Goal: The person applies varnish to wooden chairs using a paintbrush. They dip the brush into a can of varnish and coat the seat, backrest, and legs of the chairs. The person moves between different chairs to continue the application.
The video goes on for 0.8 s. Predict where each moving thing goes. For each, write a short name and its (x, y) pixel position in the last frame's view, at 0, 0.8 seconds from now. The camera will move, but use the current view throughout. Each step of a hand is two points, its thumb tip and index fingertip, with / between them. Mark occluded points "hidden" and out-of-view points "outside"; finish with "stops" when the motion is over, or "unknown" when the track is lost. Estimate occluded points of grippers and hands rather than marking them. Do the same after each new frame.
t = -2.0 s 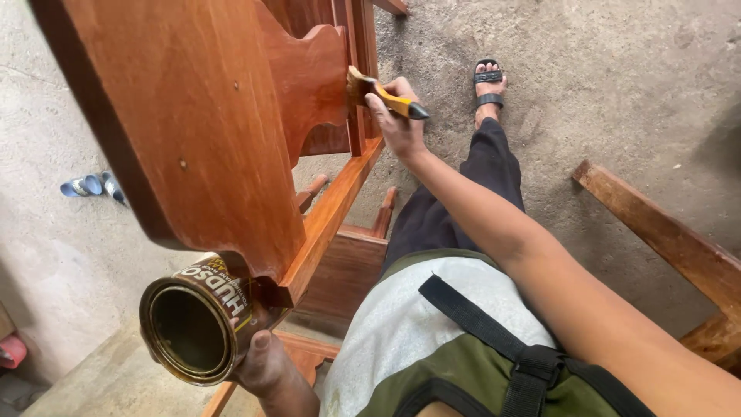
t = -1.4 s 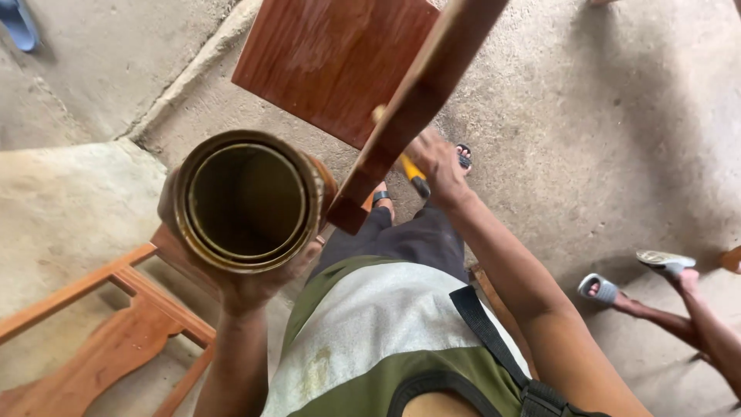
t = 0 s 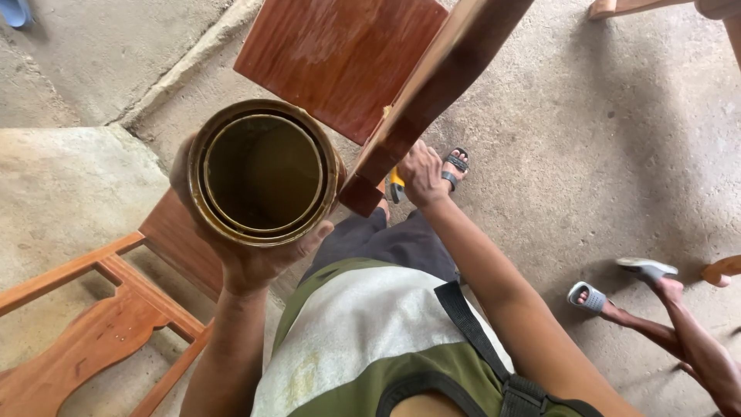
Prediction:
yellow-handled paintbrush: (395, 174) (411, 146)
right hand: (406, 161)/(400, 151) (399, 144)/(409, 139)

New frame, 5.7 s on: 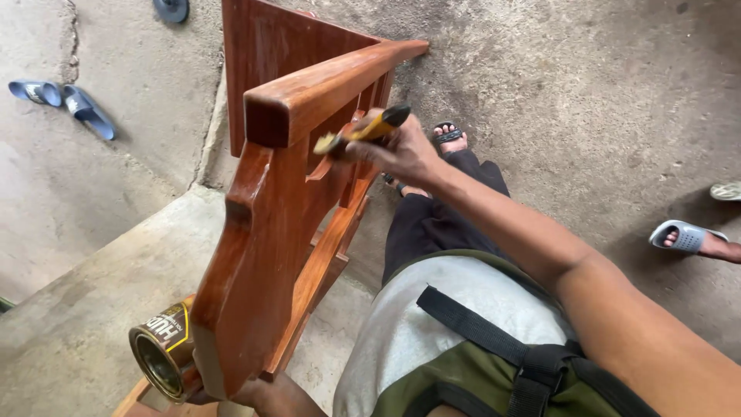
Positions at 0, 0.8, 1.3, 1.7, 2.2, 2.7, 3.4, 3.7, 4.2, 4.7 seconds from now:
yellow-handled paintbrush: (361, 132) (374, 126) (377, 116) (368, 125) (393, 150) (441, 91) (396, 155) (450, 202) (406, 162) outside
open can of varnish: (176, 350) (188, 348) (168, 353) (173, 354) (198, 340) (187, 364) (193, 357) (191, 361) (189, 351) (183, 378)
left hand: (203, 363)/(238, 341) (219, 363)/(186, 359) (202, 385)/(182, 361) (250, 353)/(206, 366) (219, 339)/(185, 349) (215, 356)/(165, 359) (220, 351)/(163, 360) (217, 359)/(157, 365) (219, 344)/(155, 361) (189, 369)/(149, 376)
right hand: (351, 147)/(349, 139) (358, 134)/(360, 126) (361, 124)/(363, 123) (359, 127)/(360, 126) (387, 153)/(386, 149) (429, 87)/(438, 84) (379, 149)/(391, 149) (428, 202)/(431, 193) (359, 168)/(378, 136) outside

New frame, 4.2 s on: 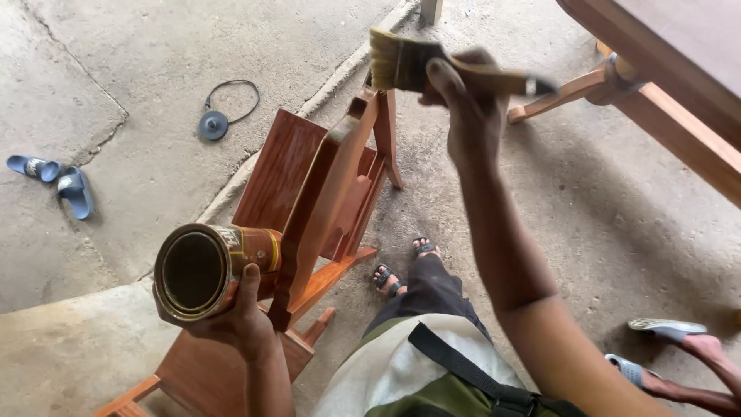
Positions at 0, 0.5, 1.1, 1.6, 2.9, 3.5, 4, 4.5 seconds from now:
yellow-handled paintbrush: (457, 72) outside (409, 18) (400, 59) outside (444, 35) (260, 284) (335, 330)
open can of varnish: (217, 269) (205, 286) (206, 260) (220, 239) (193, 354) outside outside outside
left hand: (250, 265)/(175, 275) (224, 267)/(166, 284) (216, 243)/(187, 266) (222, 220)/(207, 245) (194, 337)/(143, 409) outside outside outside
right hand: (438, 67)/(444, 65) outside/(443, 0) (407, 11)/(395, 29) (391, 63)/(395, 75) outside/(398, 6) (436, 43)/(447, 51) (264, 305)/(271, 290) (325, 329)/(324, 327)

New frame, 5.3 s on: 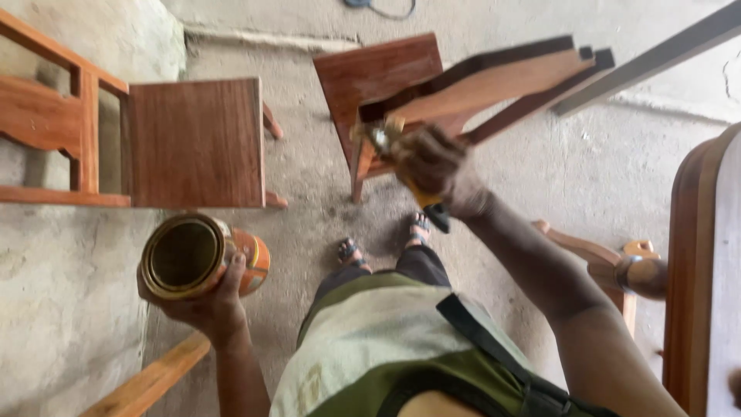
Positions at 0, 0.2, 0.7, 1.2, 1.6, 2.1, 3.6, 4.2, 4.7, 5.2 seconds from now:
yellow-handled paintbrush: (405, 171) (451, 128) (409, 95) (494, 27) (414, 55) (603, 3) (677, 119) (550, 152) (546, 128) (411, 220)
open can of varnish: (204, 257) (206, 257) (210, 257) (207, 250) (236, 233) (307, 245) (367, 201) (359, 225) hidden hidden
left hand: (238, 253)/(154, 257) (241, 256)/(156, 257) (243, 255)/(160, 255) (243, 251)/(157, 251) (271, 233)/(185, 229) (336, 240)/(262, 245) (385, 202)/(328, 204) (380, 227)/(328, 217) unknown
right hand: (393, 151)/(399, 149) (408, 129)/(420, 124) (398, 79)/(413, 93) (475, 22)/(480, 39) (427, 54)/(425, 64) (588, 4)/(596, 19) (676, 111)/(660, 118) (533, 156)/(539, 158) (529, 118)/(536, 118) (404, 222)/(407, 219)

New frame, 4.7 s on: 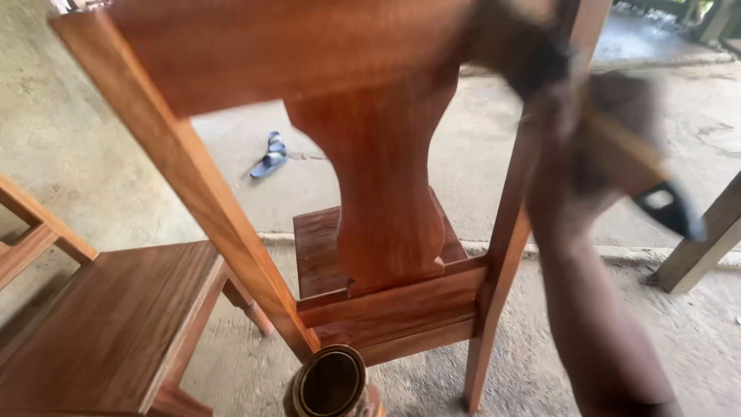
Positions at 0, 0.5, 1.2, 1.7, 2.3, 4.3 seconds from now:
yellow-handled paintbrush: (585, 116) outside outside outside outside (516, 316)
right hand: (534, 108)/(550, 109) outside outside outside outside (506, 325)/(502, 313)

